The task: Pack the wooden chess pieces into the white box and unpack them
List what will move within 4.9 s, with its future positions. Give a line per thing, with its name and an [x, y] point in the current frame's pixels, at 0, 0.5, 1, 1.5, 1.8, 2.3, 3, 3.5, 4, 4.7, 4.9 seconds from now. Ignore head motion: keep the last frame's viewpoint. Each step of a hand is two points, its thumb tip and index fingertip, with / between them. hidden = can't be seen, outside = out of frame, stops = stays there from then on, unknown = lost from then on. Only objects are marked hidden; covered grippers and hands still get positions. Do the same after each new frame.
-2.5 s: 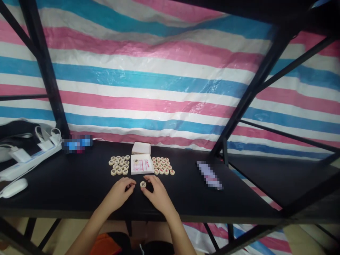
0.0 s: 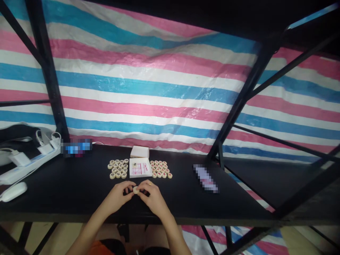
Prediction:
round wooden chess piece: [136, 190] [129, 179] [108, 169] stops
round wooden chess piece: [134, 164] [134, 164] [134, 164] [135, 165] [136, 159] [143, 186] [141, 187] [139, 189] [139, 190] [105, 177] [105, 177]
left hand: [132, 193]/[137, 188] [126, 180]/[128, 180] [108, 169]/[103, 175] [110, 169]/[110, 172] [109, 168]/[107, 172] [106, 174]/[108, 174] [137, 192]/[138, 190] [136, 191]/[138, 193] [137, 192]/[139, 191] [102, 176]/[103, 177] [104, 178]/[104, 181]
right hand: [137, 192]/[134, 191] [140, 189]/[137, 184] [140, 182]/[136, 181] [136, 167]/[134, 165] [136, 165]/[134, 163] [145, 189]/[142, 184] [144, 191]/[140, 187] [142, 194]/[140, 189] [140, 193]/[139, 193] [144, 190]/[141, 190] [144, 189]/[141, 189]

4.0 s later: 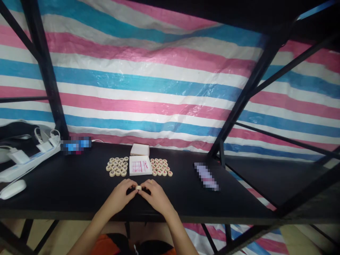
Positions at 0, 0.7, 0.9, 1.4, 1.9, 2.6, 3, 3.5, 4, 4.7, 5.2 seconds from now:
round wooden chess piece: [139, 188] [105, 175] stops
folded red and white paper chessboard: [140, 166] [140, 166] [140, 166] [140, 166] [140, 166] [140, 166] [140, 166] [139, 166] [142, 172] [140, 190] [138, 184]
left hand: [137, 190]/[138, 189] [102, 174]/[103, 175] [103, 175]/[104, 179] [105, 179]/[108, 177] [103, 178]/[106, 177] [103, 178]/[106, 177] [103, 178]/[105, 178] [103, 177]/[106, 176] [137, 182]/[139, 181] [136, 183]/[137, 187] [132, 178]/[138, 182]
right hand: [140, 191]/[139, 191] [144, 188]/[141, 188] [144, 187]/[141, 187] [144, 187]/[141, 187] [145, 187]/[142, 187] [145, 187]/[141, 187] [141, 166]/[140, 164] [140, 168]/[139, 165] [148, 171]/[151, 173] [145, 186]/[145, 190] [148, 185]/[143, 184]

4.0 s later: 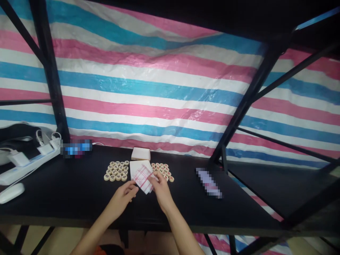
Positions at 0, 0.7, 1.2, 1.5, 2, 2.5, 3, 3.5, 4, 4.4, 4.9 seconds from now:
folded red and white paper chessboard: [144, 179] [141, 198] [139, 190] [142, 191] [138, 189] [143, 191] [144, 191] [159, 157] [154, 159] stops
left hand: [138, 188]/[139, 186] [137, 190]/[137, 193] [133, 183]/[138, 188] [137, 192]/[139, 187] [138, 192]/[140, 185] [141, 202]/[148, 197] [138, 193]/[137, 200] [136, 194]/[140, 187] [138, 198]/[141, 186] stops
right hand: [149, 176]/[152, 179] [146, 192]/[146, 196] [149, 191]/[144, 190] [149, 194]/[143, 190] [146, 194]/[144, 192] [143, 199]/[141, 196] [148, 192]/[144, 191] [164, 159]/[162, 160] [163, 159]/[161, 157] [168, 164]/[164, 164] [143, 158]/[139, 158]

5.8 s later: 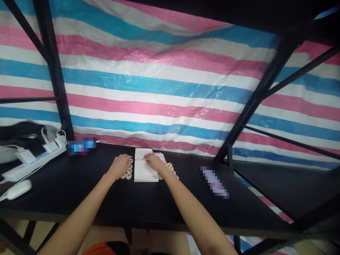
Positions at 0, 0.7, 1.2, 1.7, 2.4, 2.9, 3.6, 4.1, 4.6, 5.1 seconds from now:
round wooden chess piece: hidden hidden hidden hidden hidden hidden [175, 177] [174, 180] [146, 188] [147, 185]
left hand: [129, 161]/[133, 159] [121, 156]/[122, 154] [121, 158]/[123, 158] [124, 158]/[125, 159] [123, 159]/[124, 158] [128, 183]/[127, 163] [123, 166]/[124, 161] [141, 188]/[142, 192] [146, 188]/[146, 191] [145, 186]/[146, 189]
right hand: [148, 160]/[143, 158] [174, 162]/[172, 161] [171, 161]/[168, 160] [169, 162]/[166, 161] [170, 162]/[167, 161] [170, 164]/[167, 163] [179, 176]/[174, 173] [174, 180]/[171, 176] [144, 192]/[143, 186] [148, 189]/[148, 188]

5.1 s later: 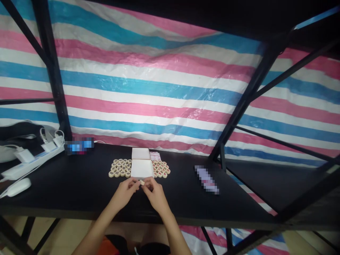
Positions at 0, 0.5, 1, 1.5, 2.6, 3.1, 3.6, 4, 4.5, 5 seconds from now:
round wooden chess piece: [142, 182] [141, 184] [141, 184] [142, 187] [141, 186] [140, 186] [146, 165] [147, 163] stops
round wooden chess piece: hidden hidden hidden hidden hidden hidden hidden hidden [165, 176] [157, 183]
left hand: [140, 183]/[141, 186] [140, 185]/[144, 182] [140, 186]/[141, 181] [140, 184]/[142, 184] [140, 184]/[140, 185] [139, 186]/[141, 182] [137, 189]/[140, 177] [137, 189]/[140, 177] [135, 184]/[138, 185] [139, 186]/[142, 189]
right hand: [143, 186]/[143, 185] [142, 186]/[140, 185] [143, 187]/[140, 184] [143, 187]/[143, 187] [142, 187]/[140, 186] [141, 187]/[140, 185] [147, 165]/[146, 165] [149, 165]/[146, 167] [167, 179]/[164, 176] [158, 186]/[155, 183]

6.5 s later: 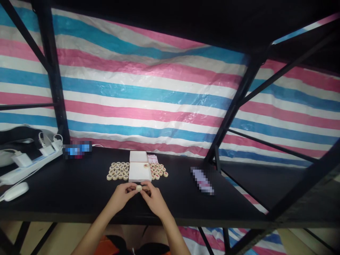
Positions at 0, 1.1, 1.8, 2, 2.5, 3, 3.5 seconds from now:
round wooden chess piece: [139, 188] [139, 188] [139, 188] [139, 188] [142, 182] [146, 170] [146, 169]
left hand: [138, 191]/[140, 189] [138, 192]/[139, 191] [138, 191]/[139, 186] [139, 189]/[141, 187] [135, 186]/[137, 177] [135, 190]/[138, 183] [134, 190]/[139, 186]
right hand: [141, 191]/[140, 186] [141, 191]/[139, 190] [142, 190]/[140, 185] [140, 194]/[138, 187] [145, 186]/[142, 183] [148, 169]/[146, 169] [167, 179]/[166, 177]

